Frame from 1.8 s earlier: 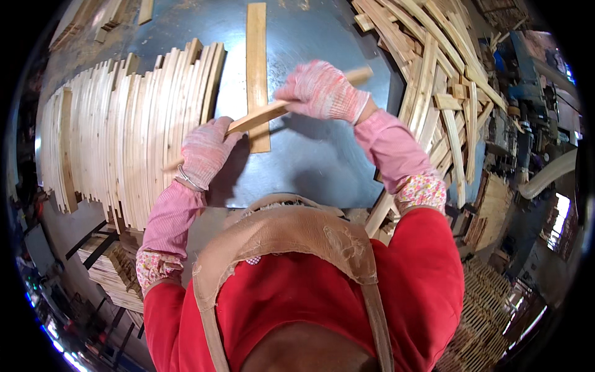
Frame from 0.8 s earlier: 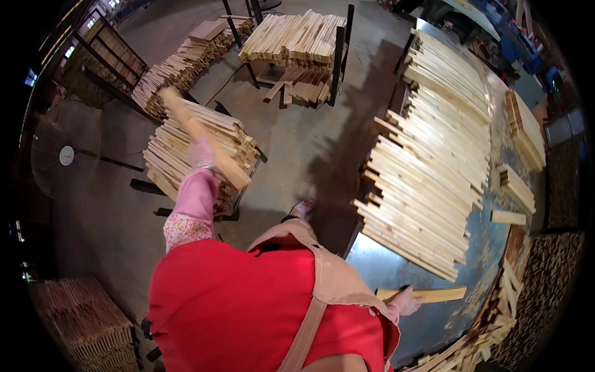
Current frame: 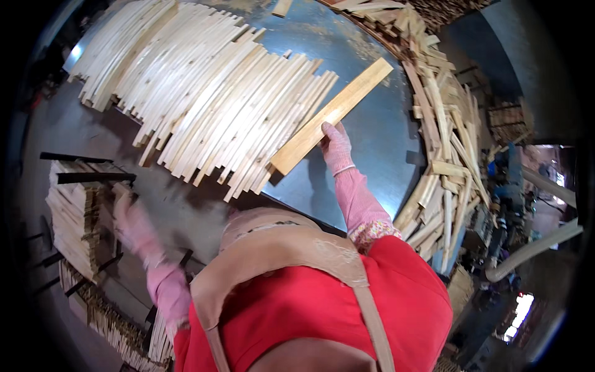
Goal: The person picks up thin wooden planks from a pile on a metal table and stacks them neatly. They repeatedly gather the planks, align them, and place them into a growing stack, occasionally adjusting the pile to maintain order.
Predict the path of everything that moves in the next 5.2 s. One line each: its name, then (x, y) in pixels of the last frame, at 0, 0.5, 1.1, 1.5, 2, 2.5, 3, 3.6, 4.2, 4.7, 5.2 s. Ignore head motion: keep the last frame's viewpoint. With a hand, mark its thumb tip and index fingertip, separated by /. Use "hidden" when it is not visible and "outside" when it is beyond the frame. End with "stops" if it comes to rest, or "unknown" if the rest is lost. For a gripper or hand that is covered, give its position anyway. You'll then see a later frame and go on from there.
golden wooden plank: (332, 113) (188, 48) (143, 51) stops
bundle of thin wooden planks: (251, 119) (251, 119) (235, 124) (243, 113) (264, 104) (311, 31) (267, 30) (244, 103) (257, 94) stops
reddish wooden plank: hidden hidden hidden hidden hidden hidden hidden hidden (211, 79) (233, 45) (367, 11)
left hand: (138, 205)/(128, 193) (163, 101)/(149, 77) (144, 115)/(133, 96) (169, 167)/(169, 168) (221, 83)/(213, 85) (241, 15)/(239, 9) (194, 20)/(214, 11) (180, 116)/(182, 100) (198, 128)/(189, 105) (214, 76)/(218, 81) (194, 111)/(183, 93)
right hand: (323, 123)/(322, 115) (308, 127)/(313, 124) (315, 139)/(320, 139) (335, 130)/(332, 131) (348, 106)/(339, 110) (418, 77)/(406, 69) (399, 80)/(375, 63) (326, 123)/(335, 124) (241, 29)/(247, 34) (211, 103)/(215, 98) (352, 42)/(362, 43)

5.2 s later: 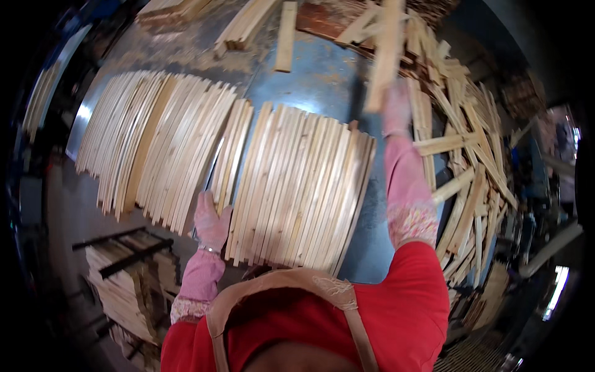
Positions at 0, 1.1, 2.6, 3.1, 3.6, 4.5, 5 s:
bundle of thin wooden planks: (296, 186) (289, 188) (207, 160) stops
left hand: (227, 208)/(209, 192) (131, 177)/(116, 169) (216, 202)/(202, 180) (213, 200)/(200, 180) (215, 199)/(202, 180) (108, 164)/(99, 155) (221, 203)/(210, 185)
right hand: (376, 95)/(386, 93) (362, 192)/(370, 183) (248, 95)/(256, 89) (245, 91)/(256, 83) (248, 89)/(257, 85) (253, 96)/(264, 90) (251, 83)/(263, 75)

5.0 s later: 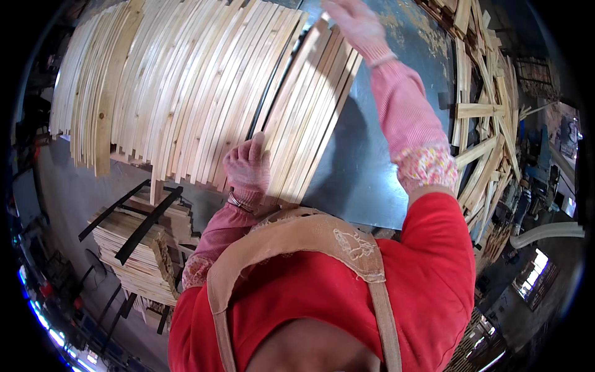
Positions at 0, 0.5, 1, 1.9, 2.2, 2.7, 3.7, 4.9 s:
thin pale wooden plank: (286, 93) (124, 76) hidden hidden hidden hidden hidden hidden
long pale wooden plank: hidden hidden hidden (429, 127) (319, 96) (327, 115) stops
yellowish wooden plank: (480, 110) (480, 110) (480, 110) (480, 110) (480, 110) (438, 116) (360, 116) (358, 110)
long tan wooden plank: hidden hidden hidden (460, 151) (455, 126) (469, 148) (360, 104) (364, 117)
light brown wooden plank: hidden hidden hidden (458, 90) (458, 90) (458, 90) (458, 90) (436, 108)
light brown wooden plank: hidden hidden hidden (468, 84) (468, 84) (468, 84) (468, 84) (456, 124)
left hand: (270, 152)/(258, 131) (117, 114)/(112, 107) (133, 119)/(114, 111) (404, 162)/(394, 161) (298, 164)/(281, 163) (409, 144)/(394, 139) (328, 177)/(317, 162) (426, 131)/(423, 137)
right hand: (328, 11)/(335, 4) (298, 131)/(320, 122) (377, 144)/(391, 134) (448, 168)/(461, 161) (470, 122)/(470, 122) (447, 146)/(453, 137) (348, 113)/(337, 105) (442, 154)/(431, 143)

